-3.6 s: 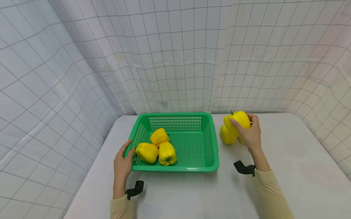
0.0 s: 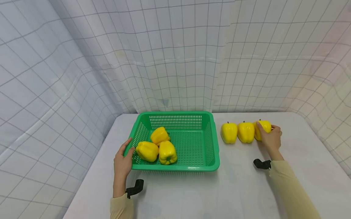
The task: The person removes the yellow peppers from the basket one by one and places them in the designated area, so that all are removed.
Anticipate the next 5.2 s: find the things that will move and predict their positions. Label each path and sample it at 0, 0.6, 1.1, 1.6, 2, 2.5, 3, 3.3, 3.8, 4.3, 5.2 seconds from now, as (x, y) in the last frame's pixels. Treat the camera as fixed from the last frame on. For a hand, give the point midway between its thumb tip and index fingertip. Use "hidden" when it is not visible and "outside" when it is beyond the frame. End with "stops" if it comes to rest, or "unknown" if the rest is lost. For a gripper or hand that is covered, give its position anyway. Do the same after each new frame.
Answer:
right hand: (260, 125) (260, 117) (239, 117) (214, 121) (193, 128) (172, 142) (161, 155) (161, 156) (162, 154) (163, 155) (167, 147)

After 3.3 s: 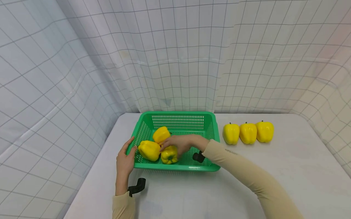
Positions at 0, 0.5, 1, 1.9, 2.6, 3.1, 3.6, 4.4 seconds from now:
yellow bell pepper: (169, 153) (171, 154) (171, 154) (175, 149) (178, 138) (186, 132) (201, 129) (232, 137)
right hand: (163, 155) (164, 154) (165, 154) (169, 147) (171, 135) (180, 127) (198, 123) (228, 131)

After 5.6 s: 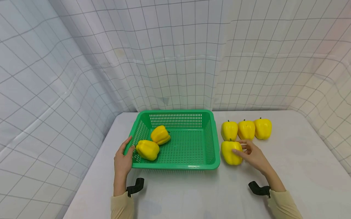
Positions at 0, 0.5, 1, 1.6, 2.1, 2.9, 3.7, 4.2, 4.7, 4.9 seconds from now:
right hand: (230, 145) (232, 147) (234, 149) (235, 149) (235, 148) (229, 133) (186, 126) (165, 131) (158, 130) (157, 131)

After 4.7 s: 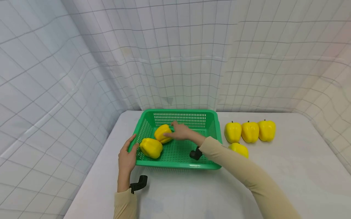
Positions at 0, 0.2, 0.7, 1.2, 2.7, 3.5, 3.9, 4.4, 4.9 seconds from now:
golden yellow bell pepper: (164, 134) (164, 134) (163, 134) (164, 134) (164, 135) (172, 129) (176, 124) (182, 120) (194, 120)
right hand: (162, 129) (161, 130) (159, 127) (159, 131) (159, 132) (167, 123) (169, 120) (176, 115) (188, 115)

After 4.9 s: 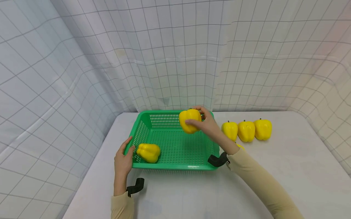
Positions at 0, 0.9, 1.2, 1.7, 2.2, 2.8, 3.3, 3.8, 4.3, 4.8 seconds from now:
golden yellow bell pepper: (190, 121) (225, 134) (242, 136) (255, 142) (256, 147) (254, 151) stops
right hand: (184, 115) (219, 127) (236, 129) (252, 135) (254, 140) (253, 146) stops

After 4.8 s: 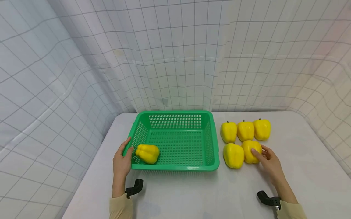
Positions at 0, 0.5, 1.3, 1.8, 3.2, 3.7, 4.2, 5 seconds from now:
right hand: (252, 147) (255, 140) (190, 131) (158, 140) (144, 148) (141, 151) (142, 153) (143, 149)

